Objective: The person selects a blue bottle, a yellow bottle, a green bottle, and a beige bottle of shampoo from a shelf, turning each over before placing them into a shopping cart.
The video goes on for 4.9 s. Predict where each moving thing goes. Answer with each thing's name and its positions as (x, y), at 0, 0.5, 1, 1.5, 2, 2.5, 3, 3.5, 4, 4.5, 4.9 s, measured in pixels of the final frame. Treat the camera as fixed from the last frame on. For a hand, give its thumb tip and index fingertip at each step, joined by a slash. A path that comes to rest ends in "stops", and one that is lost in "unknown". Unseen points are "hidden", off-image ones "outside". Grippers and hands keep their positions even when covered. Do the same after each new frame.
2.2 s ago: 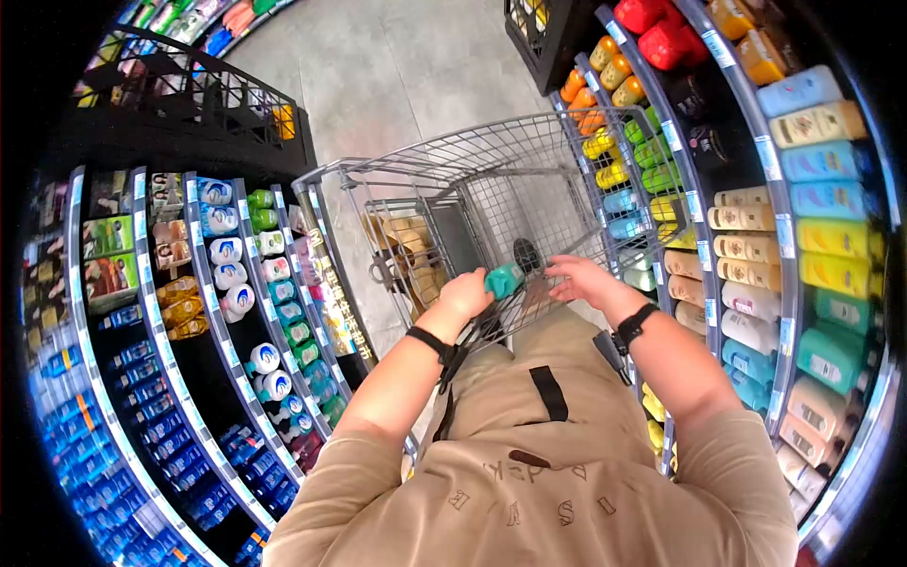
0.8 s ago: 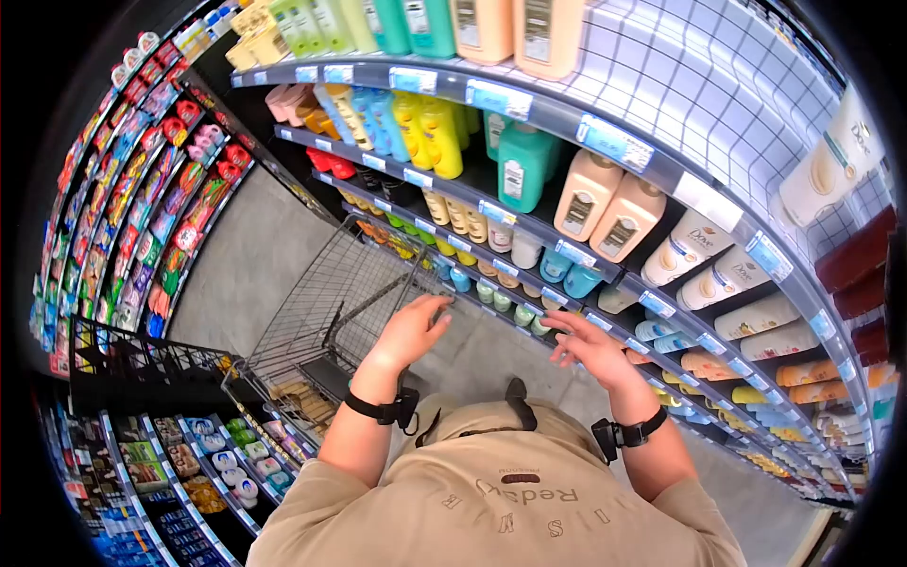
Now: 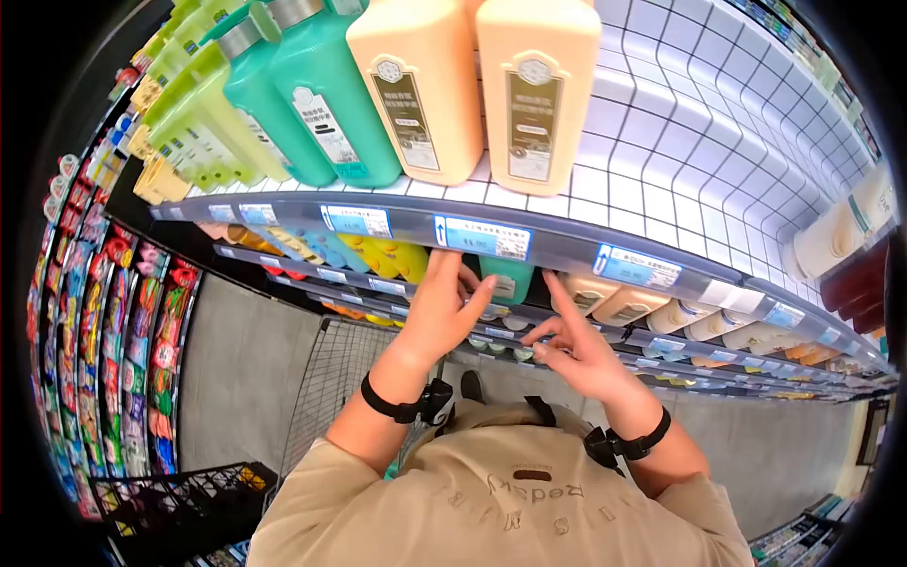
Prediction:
green pump shampoo bottle: (506, 278) (502, 280) (516, 320) (487, 441) (404, 538) (344, 556) (341, 511) (352, 463) (373, 456) (377, 466) (377, 466)
left hand: (486, 278)/(473, 240) (514, 272)/(508, 251) (524, 333)/(510, 302) (494, 471)/(469, 449) (363, 564)/(327, 538) outside (313, 535)/(307, 531) (347, 472)/(339, 473) (379, 467)/(371, 465) (362, 484)/(355, 480) (345, 535)/(339, 525)
right hand: (538, 350)/(545, 276) (535, 344)/(543, 272) (554, 382)/(545, 313) (519, 461)/(504, 403) (461, 533)/(429, 503) (356, 527)/(365, 529) (353, 471)/(361, 481) (361, 463)/(364, 454) (379, 461)/(382, 454) (365, 445)/(373, 439) (413, 445)/(410, 440)

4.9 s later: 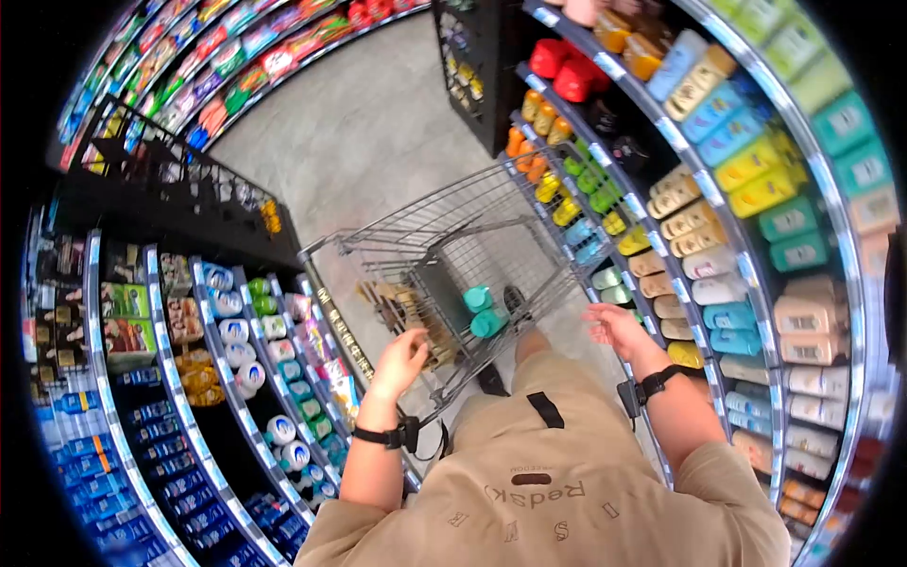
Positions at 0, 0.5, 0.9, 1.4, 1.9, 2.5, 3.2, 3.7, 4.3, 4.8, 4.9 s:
beige pump shampoo bottle: (805, 315) (805, 315) (805, 315) (805, 315) (805, 315) (808, 325) (756, 378) (669, 399) (507, 392) (484, 337) (476, 316)
left hand: (426, 345)/(424, 329) (520, 338)/(524, 319) (677, 349)/(680, 334) (766, 364)/(775, 350) (817, 308)/(817, 298) (818, 334)/(827, 319) (791, 402)/(805, 379) (709, 402)/(714, 363) (451, 423)/(431, 401) (458, 344)/(434, 335) (461, 318)/(437, 309)
right hand: (597, 310)/(588, 304) (676, 366)/(668, 356) (732, 416)/(729, 403) (768, 416)/(771, 398) (815, 369)/(833, 338) (817, 372)/(829, 341) (734, 404)/(743, 357) (675, 427)/(665, 381) (556, 347)/(546, 375) (515, 305)/(505, 322) (504, 290)/(492, 299)

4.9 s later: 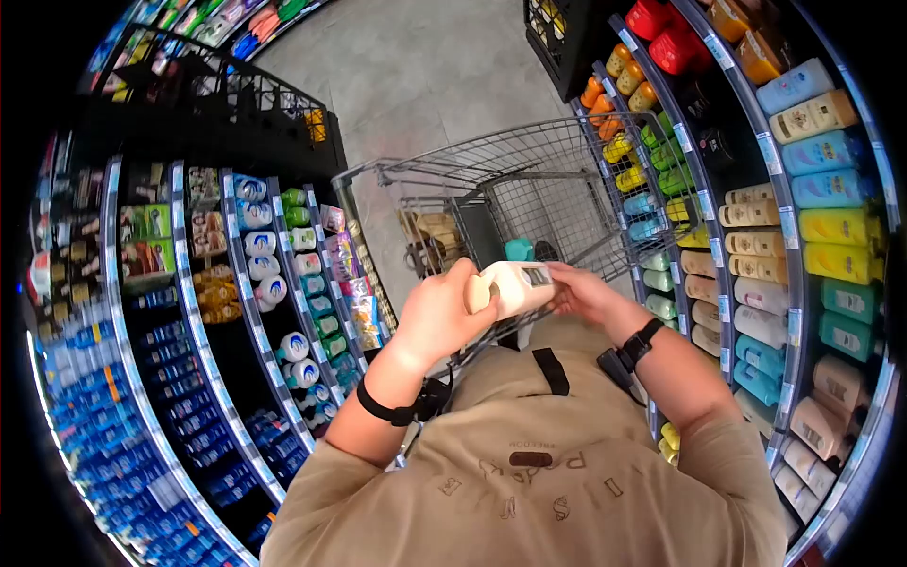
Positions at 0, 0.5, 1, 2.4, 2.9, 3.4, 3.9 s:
beige pump shampoo bottle: (513, 289) (512, 209) (519, 217) (509, 229) (509, 229) (509, 229) hidden
left hand: (495, 300)/(471, 283) (508, 222)/(498, 203) (513, 236)/(507, 221) (441, 325)/(444, 309) (601, 343)/(607, 330) (766, 427)/(775, 419) (819, 456)/(836, 447)
right hand: (550, 264)/(535, 268) (520, 233)/(520, 219) (520, 241)/(518, 234) (644, 369)/(637, 354) (690, 441)/(688, 426) (730, 487)/(734, 472) (771, 497)/(792, 474)

